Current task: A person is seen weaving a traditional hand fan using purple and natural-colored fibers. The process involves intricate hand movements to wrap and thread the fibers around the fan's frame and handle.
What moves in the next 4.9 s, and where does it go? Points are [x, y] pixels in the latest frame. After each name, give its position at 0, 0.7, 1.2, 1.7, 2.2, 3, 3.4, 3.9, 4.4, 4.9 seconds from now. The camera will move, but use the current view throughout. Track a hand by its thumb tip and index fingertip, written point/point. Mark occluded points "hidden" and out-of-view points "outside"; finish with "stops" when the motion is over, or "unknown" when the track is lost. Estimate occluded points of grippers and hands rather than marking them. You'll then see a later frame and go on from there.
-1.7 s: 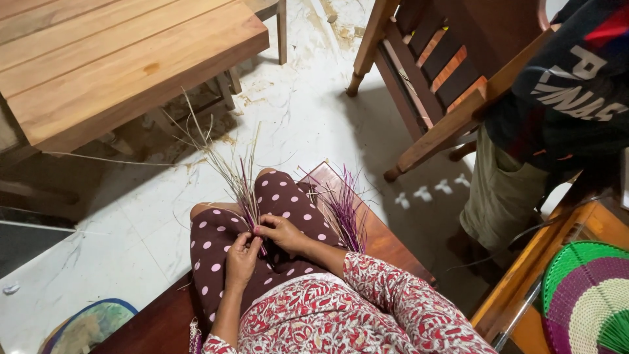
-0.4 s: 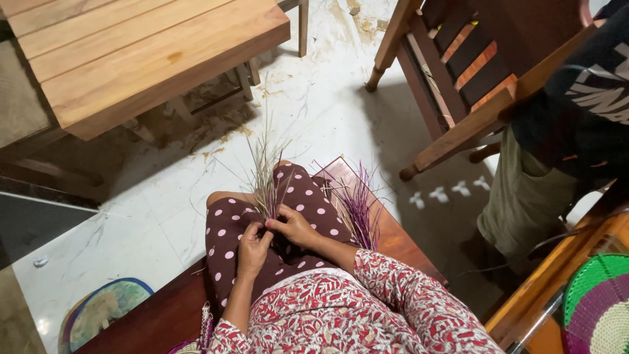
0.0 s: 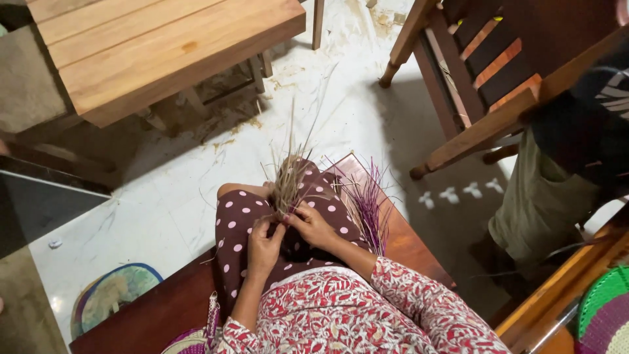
bundle of natural straw fibers: [288, 183] [274, 190] [276, 187] [277, 185] [284, 191] [354, 150] [360, 193] [352, 197] [349, 201] [341, 208]
purple and cream woven fan: [189, 345] [189, 345] [189, 345] [189, 345] [189, 345] [189, 345] outside outside outside [63, 339]
left hand: [283, 224]/[280, 218] [285, 228]/[282, 227] [285, 228]/[285, 226] [284, 225]/[282, 219] [289, 222]/[283, 216] [183, 301]/[182, 295] [217, 316]/[212, 311] [214, 319]/[207, 312] [156, 301]/[144, 289] [189, 266]/[186, 243]
right hand: [282, 215]/[280, 217] [284, 218]/[283, 219] [284, 214]/[284, 214] [282, 214]/[284, 206] [288, 208]/[290, 207] [363, 186]/[361, 172] [365, 211]/[370, 204] [353, 211]/[362, 208] [366, 233]/[365, 231] [349, 200]/[348, 187]

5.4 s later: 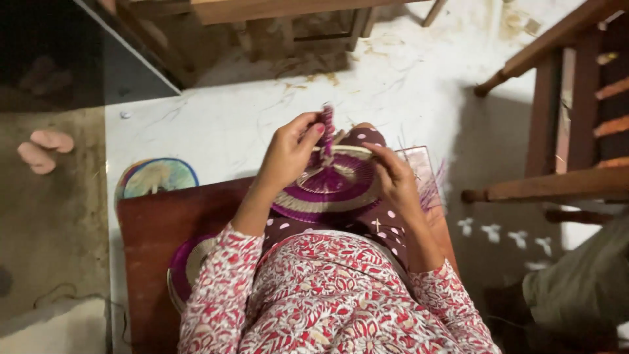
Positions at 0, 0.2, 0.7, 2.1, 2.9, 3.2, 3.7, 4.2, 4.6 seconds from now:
purple and cream woven fan: [327, 184] [329, 179] [324, 183] [346, 146] [365, 93] [355, 98] [350, 104] stops
left hand: [322, 129]/[329, 120] [310, 125]/[322, 122] [332, 151]/[326, 129] [333, 159]/[336, 141] [340, 184]/[350, 178] [296, 151]/[282, 137] [300, 156]/[288, 133] [285, 113]/[275, 91] [279, 109]/[279, 107]
right hand: [374, 165]/[365, 146] [376, 159]/[366, 143] [376, 157]/[365, 139] [385, 160]/[397, 131] [354, 171]/[351, 176] [354, 166]/[355, 175] [351, 171]/[352, 179] [351, 174]/[353, 181] [348, 177]/[349, 182]

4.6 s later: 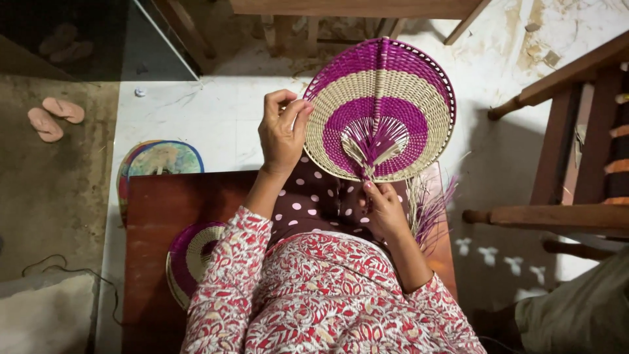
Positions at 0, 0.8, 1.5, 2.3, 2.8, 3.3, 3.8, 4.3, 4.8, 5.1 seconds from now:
bundle of natural straw fibers: [416, 202] [416, 202] [413, 207] [415, 151] [395, 163] [478, 205] [456, 265] [463, 262] stops
bundle of purple fibers: [431, 216] [431, 216] [431, 216] [431, 216] [431, 216] [431, 216] [431, 216] [451, 205] [487, 128] [462, 100]
purple and cream woven fan: [378, 110] [195, 177] [204, 252] [205, 240] stops
left hand: [309, 106]/[309, 104] [141, 187]/[134, 171] [180, 229]/[155, 229] [369, 206]/[369, 194] [362, 208]/[361, 198] [352, 162]/[356, 152] [349, 150]/[355, 142] [342, 150]/[348, 142] [354, 154]/[362, 148] [387, 164]/[393, 168]
right hand: [366, 182]/[365, 187] [399, 187]/[398, 183] [416, 252]/[419, 264] [380, 194]/[376, 194] [362, 191]/[364, 194] [444, 237]/[456, 244] [404, 282]/[436, 296] [416, 259]/[427, 255] [426, 191]/[429, 183] [408, 165]/[410, 153]

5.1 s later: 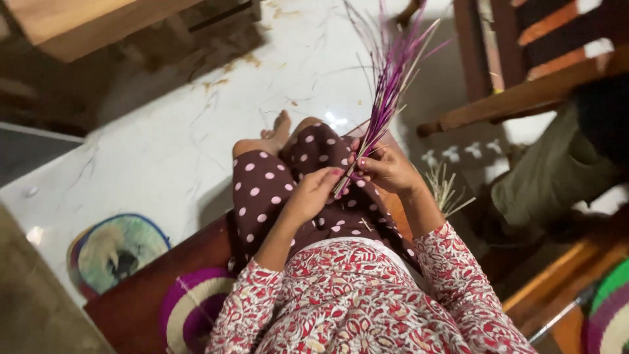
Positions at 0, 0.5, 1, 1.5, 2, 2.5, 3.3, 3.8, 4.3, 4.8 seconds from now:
bundle of purple fibers: [383, 108] [395, 101] [371, 127] [324, 143] [323, 156] [313, 160] [315, 156] [279, 157] [262, 163] [271, 155]
left hand: [337, 176]/[344, 172] [277, 161]/[301, 146] [269, 173]/[300, 146] [315, 200]/[319, 202] [321, 205]/[324, 205] [321, 203]/[324, 199] [315, 199]/[321, 198] [299, 190]/[298, 205] [291, 187]/[289, 202] [302, 188]/[296, 200]
right hand: [357, 165]/[352, 149] [348, 144]/[346, 133] [324, 173]/[325, 174] [328, 167]/[316, 167] [314, 187]/[316, 182] [314, 189]/[316, 190] [327, 173]/[328, 174] [332, 169]/[333, 173] [419, 132]/[420, 127] [307, 188]/[303, 187]

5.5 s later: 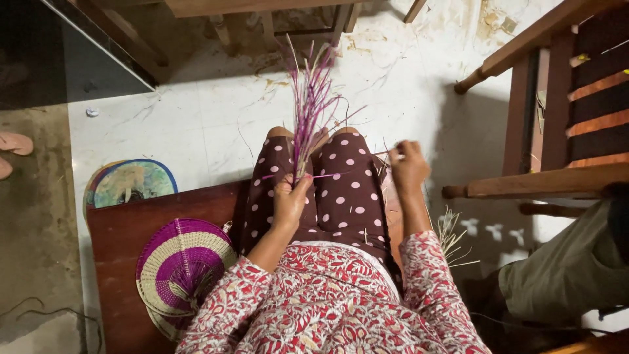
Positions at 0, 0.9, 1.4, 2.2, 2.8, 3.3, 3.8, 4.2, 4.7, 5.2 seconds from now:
bundle of purple fibers: [306, 126] [320, 154] [330, 166] [228, 137] [334, 143] [339, 140] [343, 141] [337, 143] [308, 159] [309, 160]
left hand: [310, 176]/[305, 186] [304, 196]/[298, 200] [299, 206]/[303, 212] [233, 185]/[246, 199] [336, 191]/[332, 173] [338, 178]/[336, 177] [333, 168]/[333, 167] [327, 166]/[328, 163] [311, 165]/[317, 155] [294, 161]/[295, 155]
right hand: [396, 149]/[398, 150] [374, 148]/[370, 155] [372, 156]/[375, 154] [449, 161]/[446, 160] [336, 179]/[338, 155] [351, 172]/[347, 175] [348, 173]/[344, 178] [345, 175]/[344, 181] [345, 195]/[345, 198] [351, 200]/[350, 210]

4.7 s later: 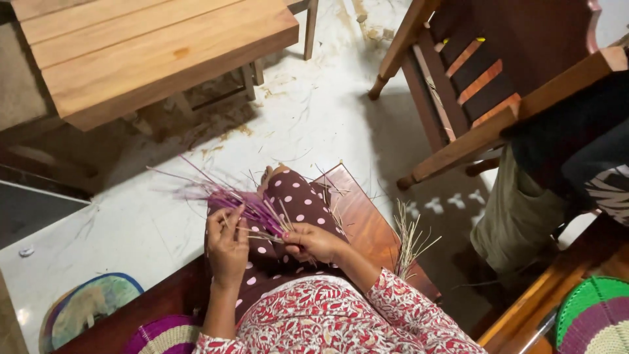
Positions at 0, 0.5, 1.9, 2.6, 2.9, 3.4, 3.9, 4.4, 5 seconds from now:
bundle of purple fibers: [255, 211] [256, 212] [350, 207] [350, 207] [350, 207] [350, 207] [350, 207] [350, 207] hidden
purple and cream woven fan with loose strands at the handle: hidden hidden outside outside outside outside [268, 81] [218, 171] [130, 243]
left hand: [240, 221]/[241, 211] [225, 224]/[223, 218] [238, 203]/[239, 196] unknown
right hand: [284, 234]/[286, 238] [290, 237]/[293, 246] [274, 144]/[276, 137] [216, 37]/[226, 10] [234, 42]/[223, 32] outside [313, 116]/[306, 115] [316, 143]/[311, 142] [299, 179]/[290, 176]

